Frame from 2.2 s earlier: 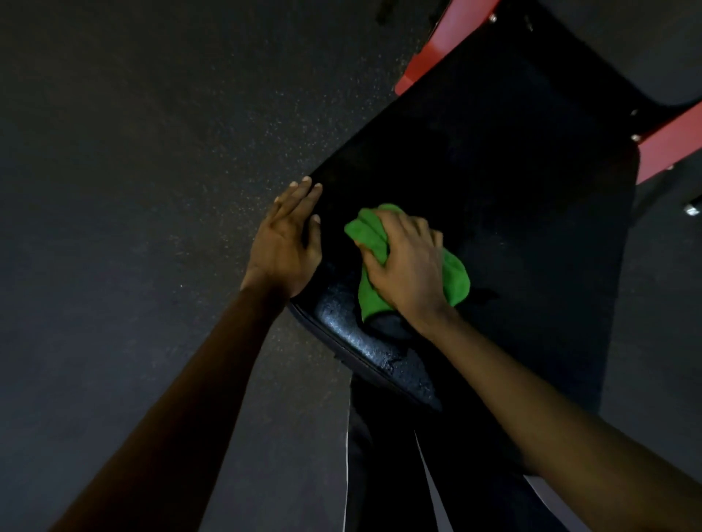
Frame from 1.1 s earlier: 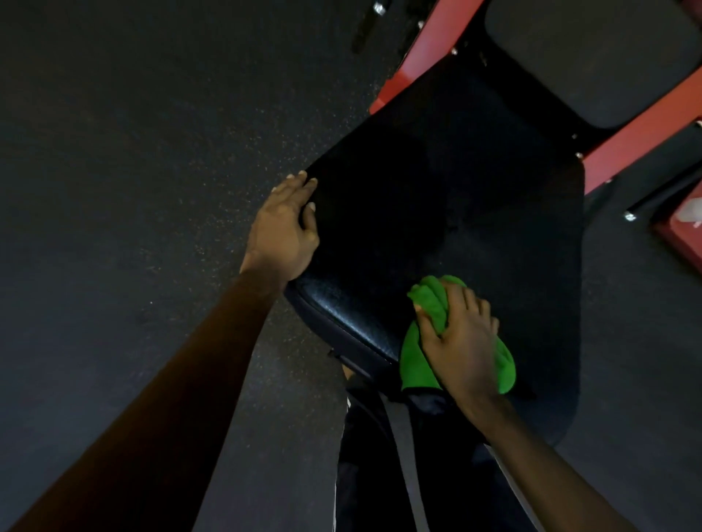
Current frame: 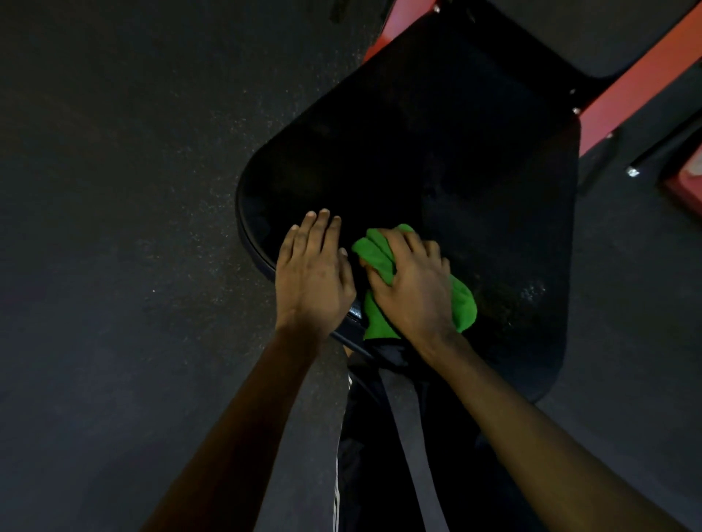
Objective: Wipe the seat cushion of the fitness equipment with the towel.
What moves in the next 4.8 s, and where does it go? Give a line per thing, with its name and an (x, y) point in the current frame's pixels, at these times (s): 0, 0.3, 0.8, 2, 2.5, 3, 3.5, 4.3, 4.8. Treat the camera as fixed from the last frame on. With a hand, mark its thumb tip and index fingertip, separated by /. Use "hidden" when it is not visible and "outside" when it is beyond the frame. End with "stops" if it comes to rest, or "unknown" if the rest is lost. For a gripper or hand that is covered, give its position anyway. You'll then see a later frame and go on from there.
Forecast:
green microfiber towel: (410, 287) (459, 307) (462, 321) (334, 234) (298, 220) (320, 252) (405, 338) (438, 345) (493, 365)
left hand: (339, 249)/(329, 220) (338, 249)/(328, 218) (337, 250)/(323, 214) (258, 255)/(234, 218) (257, 257)/(236, 221) (261, 255)/(238, 219) (282, 267)/(260, 226) (344, 288)/(309, 247) (394, 310)/(351, 267)
right hand: (368, 263)/(379, 232) (414, 265)/(435, 248) (428, 298)/(435, 263) (284, 218)/(296, 189) (244, 205)/(256, 176) (270, 228)/(274, 202) (370, 340)/(364, 301) (392, 329)/(394, 295) (447, 348)/(445, 315)

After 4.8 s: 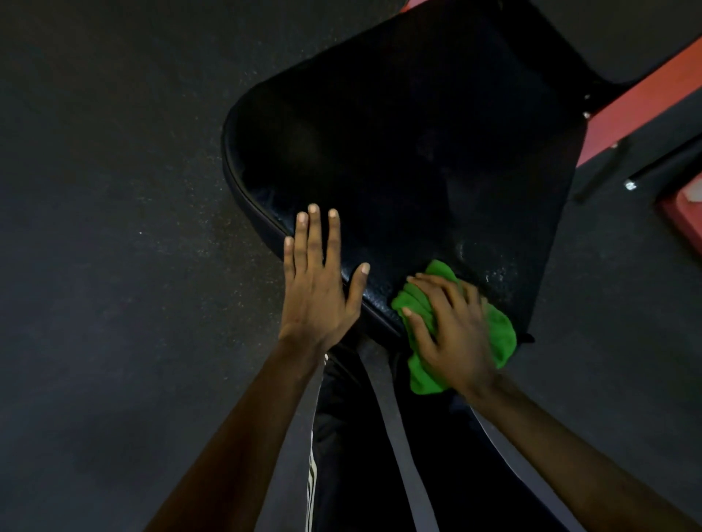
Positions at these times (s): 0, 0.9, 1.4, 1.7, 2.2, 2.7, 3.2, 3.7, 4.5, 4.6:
green microfiber towel: (451, 328) (448, 317) (475, 290) (488, 305) (489, 314) (482, 304) (481, 254) (465, 247) (462, 292) (502, 305)
left hand: (364, 260)/(328, 212) (361, 258)/(324, 213) (363, 259)/(322, 212) (375, 265)/(333, 222) (394, 268)/(349, 234) stops
right hand: (409, 306)/(414, 277) (417, 307)/(415, 274) (441, 253)/(452, 233) (447, 307)/(474, 257) (461, 308)/(466, 274) (460, 306)/(461, 271) (464, 234)/(473, 210) (440, 227)/(448, 201) (440, 287)/(441, 255) (475, 290)/(481, 262)

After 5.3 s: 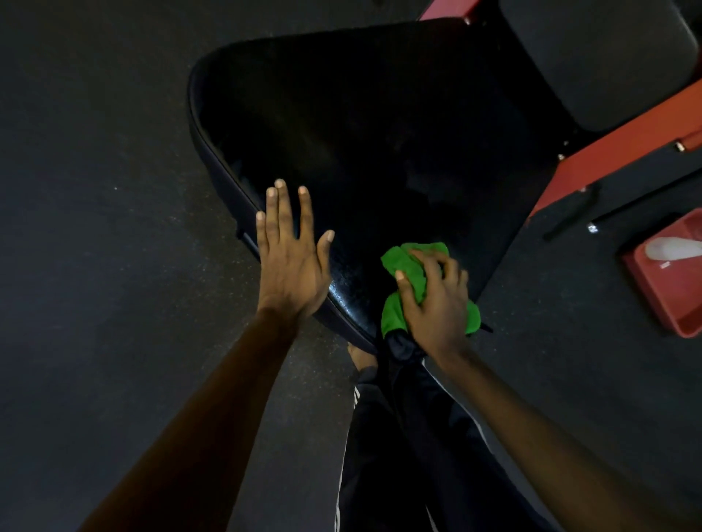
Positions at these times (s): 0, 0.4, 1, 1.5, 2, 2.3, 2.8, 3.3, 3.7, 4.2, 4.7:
green microfiber towel: (427, 297) (422, 196) (413, 184) (446, 242) (453, 269) (444, 223) (415, 181) (423, 202) (410, 172) (391, 127) (373, 107)
left hand: (326, 227)/(296, 185) (324, 226)/(294, 186) (324, 226)/(293, 186) (330, 226)/(288, 186) (372, 212)/(343, 175) (376, 213)/(344, 175) (380, 218)/(346, 177) (380, 220)/(344, 177) (373, 180)/(335, 143) (341, 132)/(306, 96) (314, 110)/(282, 71)
right hand: (403, 266)/(414, 245) (408, 171)/(422, 161) (396, 161)/(406, 144) (422, 234)/(426, 207) (429, 248)/(433, 223) (429, 204)/(439, 186) (399, 157)/(408, 139) (398, 198)/(397, 169) (390, 170)/(392, 146) (372, 121)/(376, 99) (358, 88)/(367, 69)

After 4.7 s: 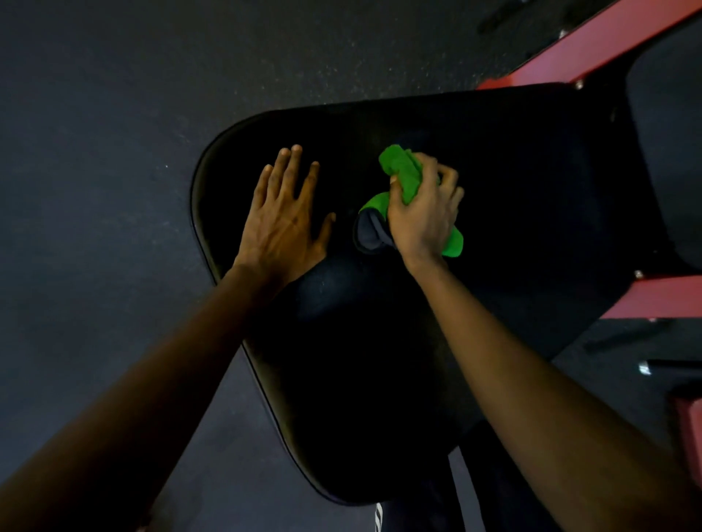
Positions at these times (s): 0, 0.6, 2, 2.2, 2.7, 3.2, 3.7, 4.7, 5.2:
green microfiber towel: (407, 205) (407, 175) (431, 120) (406, 122) (444, 117) (463, 147) (464, 130) (472, 168) (479, 181)
left hand: (329, 211)/(307, 159) (337, 200)/(310, 152) (336, 154)/(316, 108) (344, 156)/(327, 110) (369, 154)/(342, 103) (391, 161)/(367, 107) (398, 159)/(379, 109) (420, 146)/(403, 104) (427, 160)/(408, 100)
right hand: (395, 184)/(414, 161) (397, 152)/(416, 129) (412, 98)/(426, 81) (383, 91)/(400, 81) (426, 96)/(440, 83) (439, 126)/(475, 94) (438, 115)/(450, 100) (449, 153)/(466, 129) (455, 170)/(472, 148)

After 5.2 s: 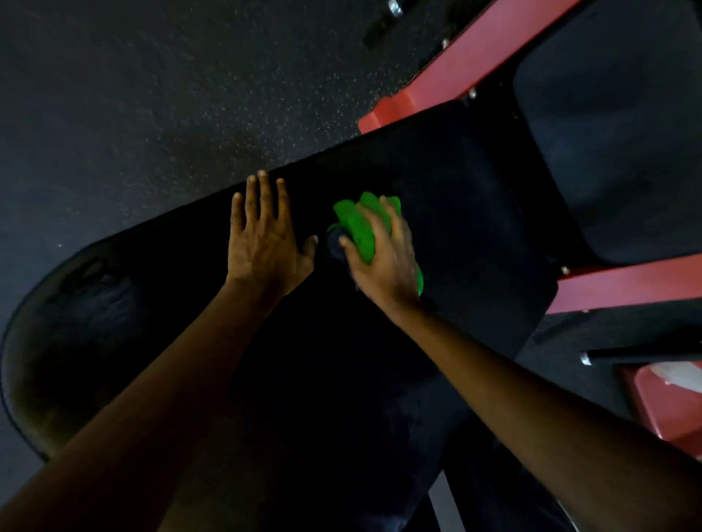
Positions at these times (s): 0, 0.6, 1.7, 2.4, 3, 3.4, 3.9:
green microfiber towel: (374, 243) (380, 183) (390, 238) (392, 275) (399, 258) (409, 203) (412, 208)
left hand: (311, 235)/(272, 177) (328, 231)/(278, 170) (332, 227)/(295, 162) (337, 223)/(298, 159) stops
right hand: (345, 238)/(361, 207) (356, 172)/(370, 147) (368, 242)/(381, 216) (367, 273)/(377, 246) (379, 252)/(393, 227) (394, 195)/(414, 174) (395, 194)/(408, 174)

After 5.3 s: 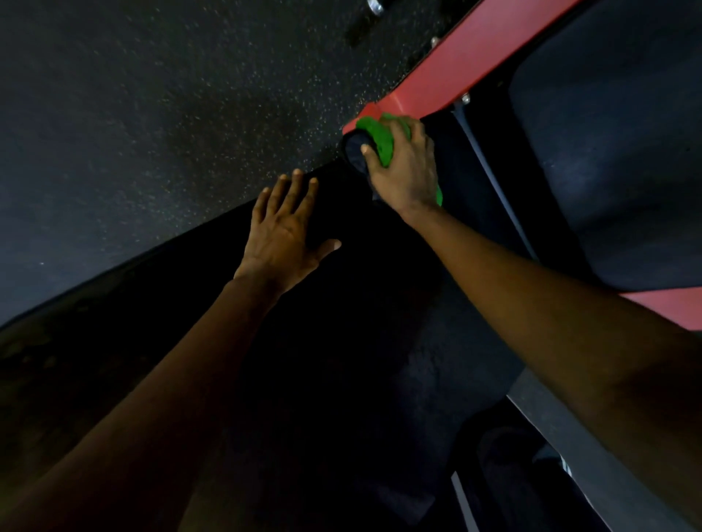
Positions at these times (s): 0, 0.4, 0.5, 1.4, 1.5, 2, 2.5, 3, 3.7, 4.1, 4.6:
green microfiber towel: (388, 157) (386, 178) (398, 161) (392, 174) (407, 153) (411, 188) (424, 179) (430, 156) (447, 148) (460, 177) (454, 208)
left hand: (335, 237)/(307, 175) (336, 240)/(308, 178) (338, 240)/(310, 177) (337, 238)/(311, 175) (338, 236)/(310, 174) (363, 222)/(334, 156) (369, 225)/(335, 155) (373, 221)/(343, 152) (403, 213)/(374, 150) stops
right hand: (367, 150)/(383, 129) (367, 168)/(380, 146) (382, 149)/(398, 129) (375, 165)/(391, 143) (390, 143)/(407, 120) (397, 182)/(410, 158) (393, 183)/(429, 150) (400, 151)/(408, 129) (426, 139)/(435, 121) (434, 166)/(443, 149) (430, 205)/(437, 183)

